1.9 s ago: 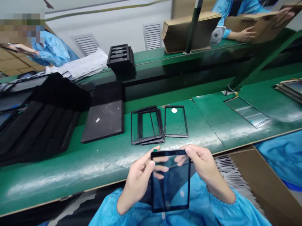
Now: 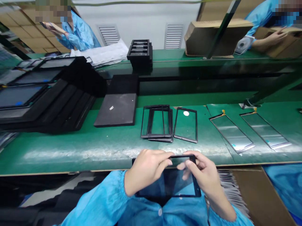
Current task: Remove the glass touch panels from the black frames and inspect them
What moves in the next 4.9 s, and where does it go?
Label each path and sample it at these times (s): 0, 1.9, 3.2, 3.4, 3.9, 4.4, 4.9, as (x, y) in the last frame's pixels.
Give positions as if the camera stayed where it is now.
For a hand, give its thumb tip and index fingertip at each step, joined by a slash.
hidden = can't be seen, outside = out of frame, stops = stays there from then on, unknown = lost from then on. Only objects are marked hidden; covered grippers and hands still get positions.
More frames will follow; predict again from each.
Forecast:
glass panel in black frame: (168, 176) (114, 110) stops
black plastic frame: (153, 122) (161, 149) (179, 165) (180, 165) (178, 163) (177, 167) (176, 176)
glass touch panel: (231, 133) hidden (182, 169) (182, 169) (179, 165) (178, 169) (184, 178)
left hand: (172, 162)/(179, 158) (148, 129)/(148, 119) (160, 151)/(158, 136) (160, 150)/(157, 135) (159, 147)/(157, 133) (161, 149)/(160, 136) (163, 158)/(164, 146)

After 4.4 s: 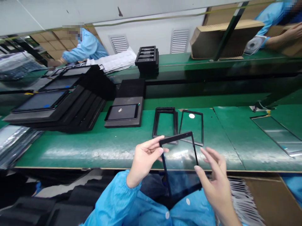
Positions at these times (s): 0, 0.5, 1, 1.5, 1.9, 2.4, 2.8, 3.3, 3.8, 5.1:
black plastic frame: (181, 168) (183, 177) (186, 182) (182, 164) (181, 164) (175, 172) (176, 174) (183, 178) (184, 173) (178, 177)
glass touch panel: (181, 168) (183, 177) (186, 182) (182, 164) (181, 164) (175, 172) (176, 174) (183, 178) (184, 173) (178, 177)
left hand: (165, 148)/(164, 137) (167, 158)/(168, 147) (178, 167)/(185, 149) (162, 149)/(160, 140) (158, 149)/(155, 138) (183, 158)/(188, 158) (175, 150)/(177, 143) (172, 153)/(172, 146) (179, 164)/(180, 150) (185, 163)/(192, 162)
right hand: (198, 163)/(201, 148) (199, 149)/(194, 148) (186, 154)/(180, 144) (213, 150)/(206, 161) (212, 153)/(204, 149) (200, 162)/(196, 157) (201, 152)/(190, 146) (204, 150)/(194, 162) (201, 149)/(194, 148) (197, 162)/(194, 160)

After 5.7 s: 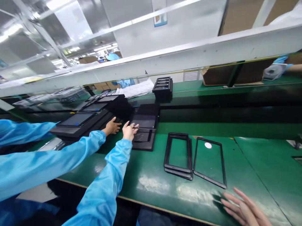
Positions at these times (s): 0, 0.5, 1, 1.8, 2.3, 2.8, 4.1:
black plastic frame: (209, 161) (209, 161) (209, 161) (217, 180) (203, 208) (205, 209) (207, 215)
glass touch panel: (298, 161) (298, 161) outside outside outside outside (204, 216)

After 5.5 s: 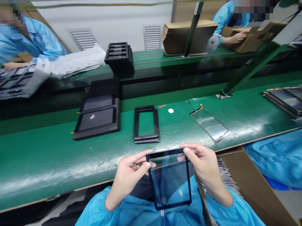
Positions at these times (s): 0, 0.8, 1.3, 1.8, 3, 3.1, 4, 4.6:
black plastic frame: (169, 178) (165, 168) (165, 169) (160, 174) (168, 175) (167, 178) (166, 170) (148, 178)
glass touch panel: (169, 178) (165, 168) (165, 169) (160, 174) (168, 175) (167, 178) (166, 170) (148, 178)
left hand: (150, 161)/(152, 151) (148, 156)/(146, 151) (147, 155)/(144, 150) (157, 160)/(162, 159) (156, 159)/(159, 149) (162, 167)/(163, 148) (159, 156)/(163, 148) (162, 157)/(167, 152)
right hand: (183, 147)/(179, 147) (191, 146)/(186, 154) (192, 148)/(185, 148) (182, 156)/(181, 153) (179, 149)/(174, 162) (171, 156)/(168, 164) (191, 152)/(188, 150) (168, 153)/(165, 148)

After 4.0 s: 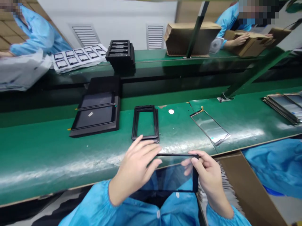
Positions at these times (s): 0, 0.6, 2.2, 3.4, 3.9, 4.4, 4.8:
glass panel in black frame: (94, 117) (94, 117) (90, 122) (59, 127) stops
black plastic frame: (97, 100) (97, 100) (93, 102) (70, 107) stops
glass touch panel: (97, 100) (97, 100) (93, 102) (70, 107) stops
black plastic frame: (165, 173) (150, 181) (95, 87) (78, 90) stops
glass touch panel: (165, 173) (150, 181) (95, 87) (78, 90) stops
black plastic frame: (145, 123) (145, 123) (145, 123) (145, 126) (137, 129) (154, 159) (161, 162)
glass touch panel: (210, 127) (210, 127) hidden hidden hidden (190, 152) (173, 169)
black foam tray: (97, 105) (97, 105) (94, 112) (69, 114) stops
left hand: (158, 158)/(163, 150) (161, 159)/(167, 154) (80, 99)/(79, 98) (132, 110)/(131, 109) (131, 110)/(130, 106) (127, 138)/(130, 126) (144, 151)/(143, 135)
right hand: (191, 155)/(188, 153) (168, 156)/(164, 150) (103, 120)/(106, 108) unknown

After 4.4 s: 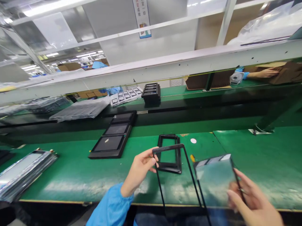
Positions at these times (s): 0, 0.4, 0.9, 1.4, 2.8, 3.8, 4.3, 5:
black plastic frame: (178, 185) (185, 191) (188, 193) (188, 194) (194, 202) (192, 206) (192, 212) (189, 202)
glass touch panel: (221, 191) (197, 204) (196, 204) (197, 204) (191, 196) (188, 195) (192, 200) (187, 195)
left hand: (157, 158)/(158, 148) (169, 173)/(169, 158) (170, 174)/(169, 160) (171, 175)/(169, 161) (173, 177)/(171, 163) (175, 180)/(175, 167) (174, 184)/(175, 173) (172, 178)/(174, 172)
right hand: (221, 190)/(226, 171) (203, 194)/(207, 174) (201, 193)/(205, 174) (201, 193)/(204, 174) (201, 192)/(206, 174) (208, 180)/(206, 166) (206, 178)/(203, 177) (222, 184)/(215, 190)

